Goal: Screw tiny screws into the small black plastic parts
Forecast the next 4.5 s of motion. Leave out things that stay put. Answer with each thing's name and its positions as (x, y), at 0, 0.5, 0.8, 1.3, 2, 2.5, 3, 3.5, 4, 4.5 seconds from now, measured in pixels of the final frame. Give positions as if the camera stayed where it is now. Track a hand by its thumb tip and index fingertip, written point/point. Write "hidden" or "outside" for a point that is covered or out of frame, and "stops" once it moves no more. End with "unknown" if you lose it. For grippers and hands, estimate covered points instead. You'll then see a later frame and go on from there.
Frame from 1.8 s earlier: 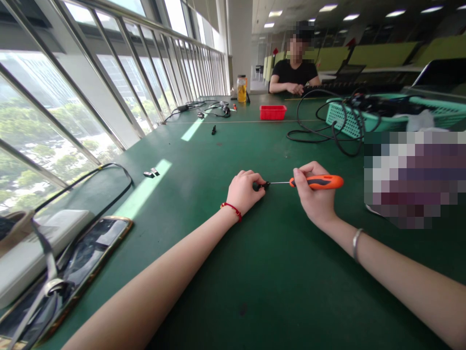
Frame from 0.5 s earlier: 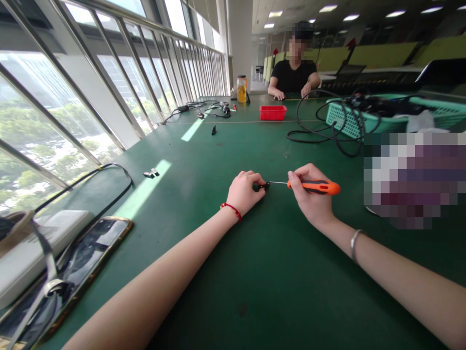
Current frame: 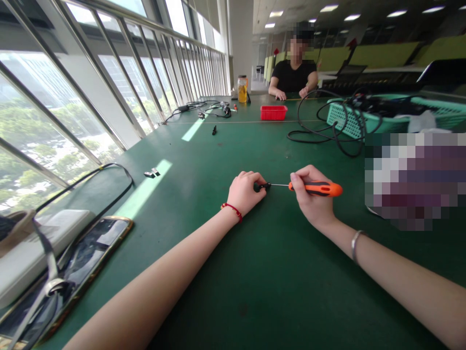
orange and black screwdriver: (314, 188) (314, 187) (313, 172) (314, 176) (310, 180) (309, 177) (309, 174) (299, 184) (288, 179) (282, 185)
right hand: (291, 176)/(296, 186) (291, 176)/(296, 185) (292, 174)/(308, 165) (292, 176)/(307, 166) (289, 176)/(298, 170) (288, 178)/(299, 166) (288, 178)/(301, 164) (289, 177)/(300, 166) (280, 184)/(278, 183) (276, 194)/(275, 193)

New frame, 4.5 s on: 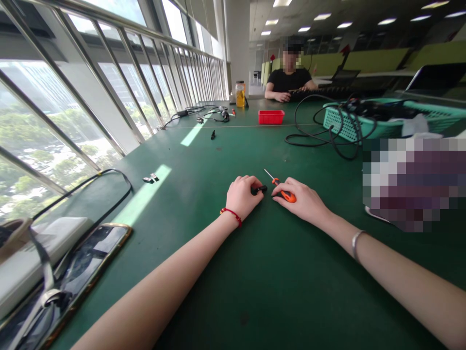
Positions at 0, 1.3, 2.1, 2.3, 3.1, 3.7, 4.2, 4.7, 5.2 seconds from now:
left hand: (259, 192)/(262, 191) (260, 192)/(264, 192) (261, 193)/(264, 193) (261, 193)/(264, 192) (267, 195)/(270, 194) stops

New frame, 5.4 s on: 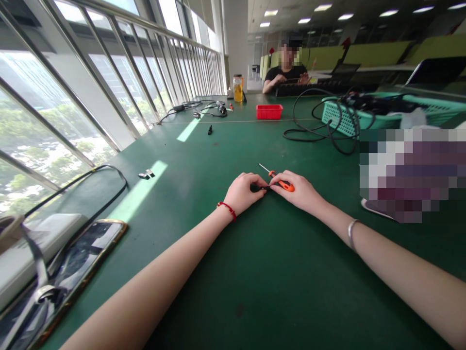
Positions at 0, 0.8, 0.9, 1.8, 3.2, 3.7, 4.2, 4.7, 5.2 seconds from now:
orange and black screwdriver: (279, 180) (277, 181) (277, 181) (279, 177) (291, 166) (287, 170) (285, 173) stops
small black plastic part: (259, 188) (260, 187) (260, 187) (260, 186) (261, 190) (169, 182) (166, 188) stops
left hand: (264, 191)/(266, 189) (267, 190)/(267, 188) (267, 190)/(267, 188) (266, 187)/(267, 187) (267, 194)/(267, 194) (175, 185)/(169, 186) (161, 185)/(156, 185) (164, 186)/(160, 186) (166, 188)/(161, 188)
right hand: (272, 188)/(271, 187) (273, 192)/(270, 187) (273, 192)/(271, 187) (273, 188)/(271, 183) (286, 172)/(283, 174) (283, 177)/(280, 178) (280, 179)/(278, 181) stops

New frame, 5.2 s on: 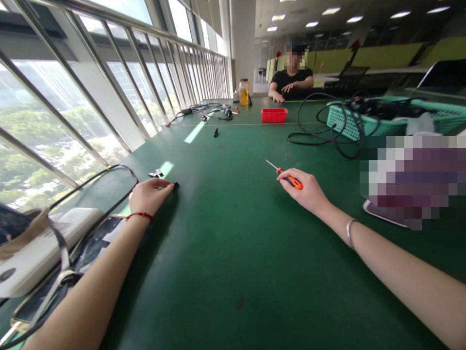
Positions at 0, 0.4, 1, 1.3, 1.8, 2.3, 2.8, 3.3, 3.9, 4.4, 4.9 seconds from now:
orange and black screwdriver: (285, 176) (291, 176) (301, 164) (301, 165) (296, 170) (297, 170) (297, 170) (299, 169) (298, 170) (296, 164) (296, 166)
small black plastic part: (175, 186) (221, 186) (260, 190) stops
left hand: (174, 187)/(169, 186) (220, 188)/(220, 187) (261, 191)/(264, 190) (263, 192)/(265, 191) stops
right hand: (283, 182)/(279, 183) (283, 180)/(283, 174) (293, 161)/(305, 163) (292, 161)/(303, 165) (289, 165)/(299, 169) (291, 165)/(300, 169) (290, 165)/(299, 168) (292, 165)/(301, 169) (291, 162)/(298, 171) (301, 160)/(302, 149) (306, 156)/(305, 133)

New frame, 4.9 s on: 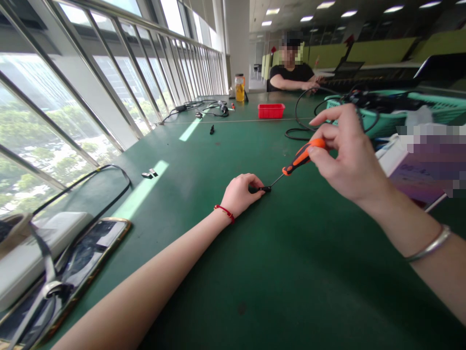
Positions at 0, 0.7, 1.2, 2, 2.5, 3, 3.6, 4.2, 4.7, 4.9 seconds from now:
orange and black screwdriver: (298, 162) (300, 168) (298, 169) (289, 159) (286, 162) (286, 159) (287, 160) stops
right hand: (308, 151)/(307, 126) (298, 152)/(306, 160) (295, 152)/(301, 161) (295, 147)/(294, 128) (288, 155)/(285, 145) (283, 141)/(285, 148) (283, 143)/(286, 149) (287, 141)/(290, 151) (286, 150)/(291, 143) (286, 134)/(294, 151)

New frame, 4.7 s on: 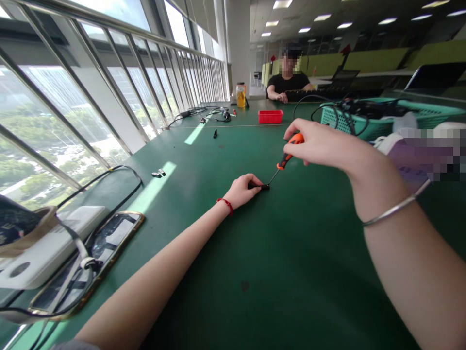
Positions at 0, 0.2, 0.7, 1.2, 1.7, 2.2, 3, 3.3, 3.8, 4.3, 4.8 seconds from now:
orange and black screwdriver: (285, 159) (286, 160) (283, 161) (284, 159) (284, 159) (284, 159) (282, 160) (277, 162) (275, 160) (275, 164) (274, 164)
right hand: (283, 150)/(286, 145) (282, 137)/(290, 151) (280, 147)/(281, 148) (279, 141)/(285, 149) (281, 140)/(285, 148) (276, 144)/(284, 148) (284, 143)/(282, 154) (278, 147)/(278, 155) (272, 151)/(276, 147) (264, 147)/(275, 152) (266, 145)/(273, 156)

